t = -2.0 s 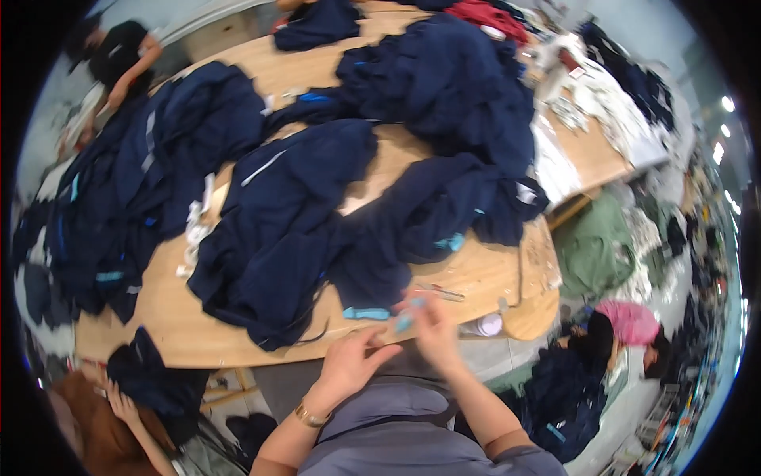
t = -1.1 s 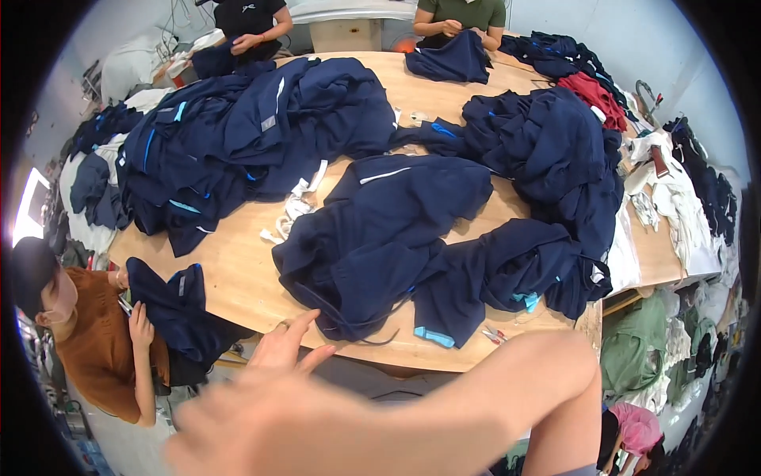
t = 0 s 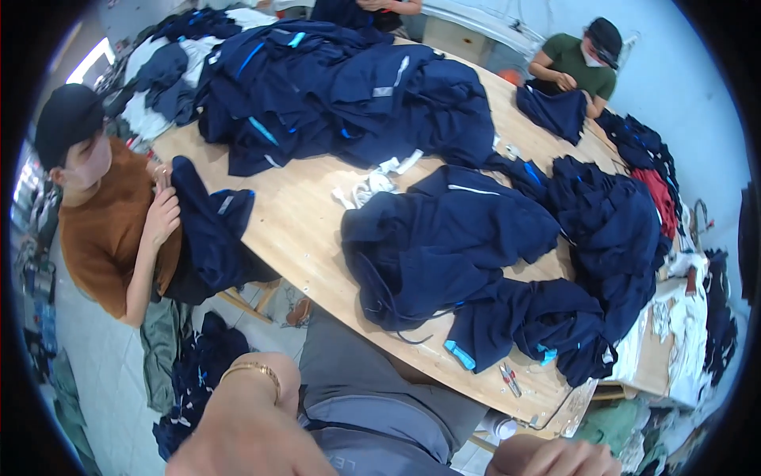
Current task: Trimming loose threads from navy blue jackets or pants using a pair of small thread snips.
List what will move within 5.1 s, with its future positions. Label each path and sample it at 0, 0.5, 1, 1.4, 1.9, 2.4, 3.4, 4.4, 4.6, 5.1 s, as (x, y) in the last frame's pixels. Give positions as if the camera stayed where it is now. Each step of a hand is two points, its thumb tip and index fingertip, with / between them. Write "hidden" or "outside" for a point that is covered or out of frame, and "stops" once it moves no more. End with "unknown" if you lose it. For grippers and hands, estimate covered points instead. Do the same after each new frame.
red-handled thread snips: (510, 380) (510, 380) (510, 380) (510, 380) (510, 380) (514, 380) (531, 252) (448, 322) (446, 331) (470, 308)
navy drawstring pants with white stripe: (438, 244) (438, 244) (438, 244) (438, 244) (438, 244) (438, 244) (459, 229) (457, 250) (457, 248) (454, 254)
left hand: outside outside outside outside outside outside (365, 224)/(381, 224) (426, 339)/(431, 314) (414, 365)/(411, 333) (420, 266)/(428, 240)

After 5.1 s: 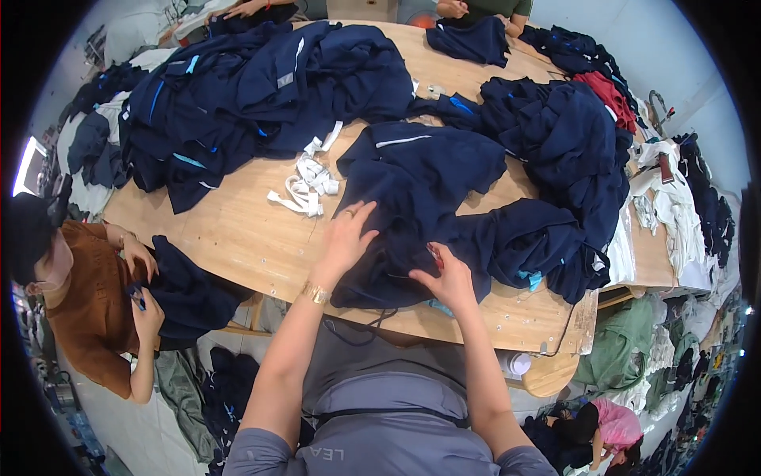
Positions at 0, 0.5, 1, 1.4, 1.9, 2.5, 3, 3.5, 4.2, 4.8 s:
red-handled thread snips: (435, 256) (519, 250) (495, 268) (497, 274) (441, 256) (474, 259) (408, 331) (418, 287) (432, 273) (445, 270)
navy drawstring pants with white stripe: (407, 208) (416, 207) (410, 210) (418, 204) (421, 195) (402, 207) (399, 204) stops
left hand: (373, 231)/(371, 203) (331, 206)/(346, 207) (367, 226)/(355, 213) (412, 243)/(426, 271) (348, 216)/(382, 213) (349, 237)/(386, 233) (370, 242)/(388, 242) (381, 254)/(394, 248) (387, 259)/(396, 243) (384, 250)/(400, 244)
right hand: (417, 271)/(435, 245) (492, 243)/(489, 245) (483, 253)/(484, 268) (464, 277)/(458, 275) (417, 250)/(427, 247) (453, 250)/(451, 251) (379, 334)/(389, 330) (392, 284)/(399, 285) (412, 262)/(416, 251) (422, 266)/(429, 252)

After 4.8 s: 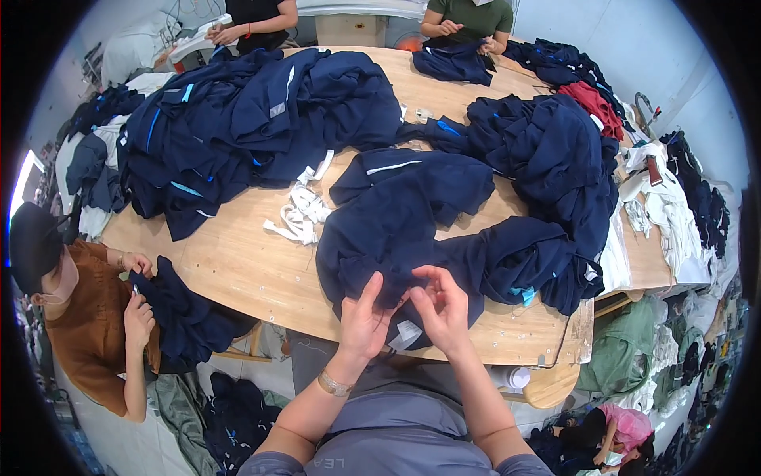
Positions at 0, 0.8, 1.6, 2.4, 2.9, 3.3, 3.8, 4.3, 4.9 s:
red-handled thread snips: (433, 293) (399, 361) (420, 294) (422, 295) (394, 344) (436, 301) (426, 296) (425, 298) (416, 302)
left hand: (374, 277)/(389, 270) (368, 274)/(387, 277) (379, 280)/(392, 278) (387, 286)/(392, 281) (384, 282)/(397, 281) (384, 276)/(396, 267) (384, 278)/(397, 280) (390, 282)/(393, 286) (389, 282)/(397, 278)
right hand: (412, 289)/(418, 275) (386, 354)/(381, 337) (412, 301)/(431, 295) (418, 304)/(432, 294) (386, 343)/(395, 333) (417, 313)/(436, 307) (418, 304)/(438, 299) (417, 308)/(439, 299) (405, 304)/(416, 301)

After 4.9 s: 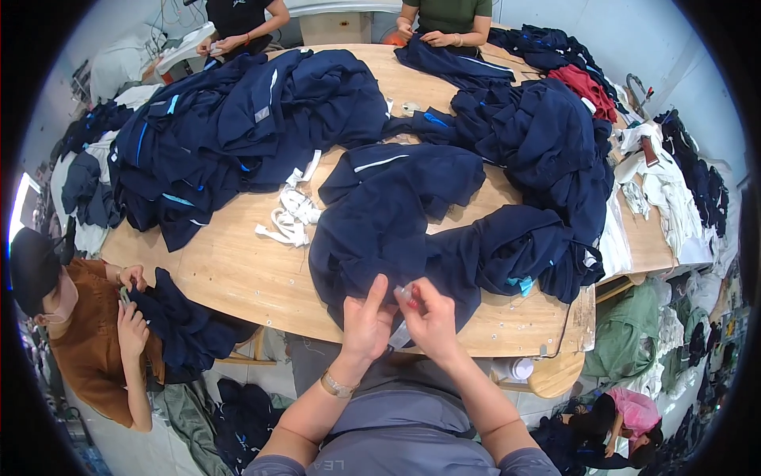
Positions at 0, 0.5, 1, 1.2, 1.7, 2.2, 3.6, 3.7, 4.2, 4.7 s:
red-handled thread snips: (408, 299) (423, 287) (438, 266) (439, 304) (410, 294) (431, 284) (415, 288) (413, 288) (444, 275) (408, 287)
right hand: (397, 301)/(408, 298) (408, 289)/(410, 290) (418, 286)/(418, 290) (415, 323)/(411, 321) (406, 305)/(425, 292) (407, 292)/(418, 286) (404, 299)/(427, 297) (402, 299)/(427, 297) (426, 283)/(429, 285) (412, 292)/(411, 280)

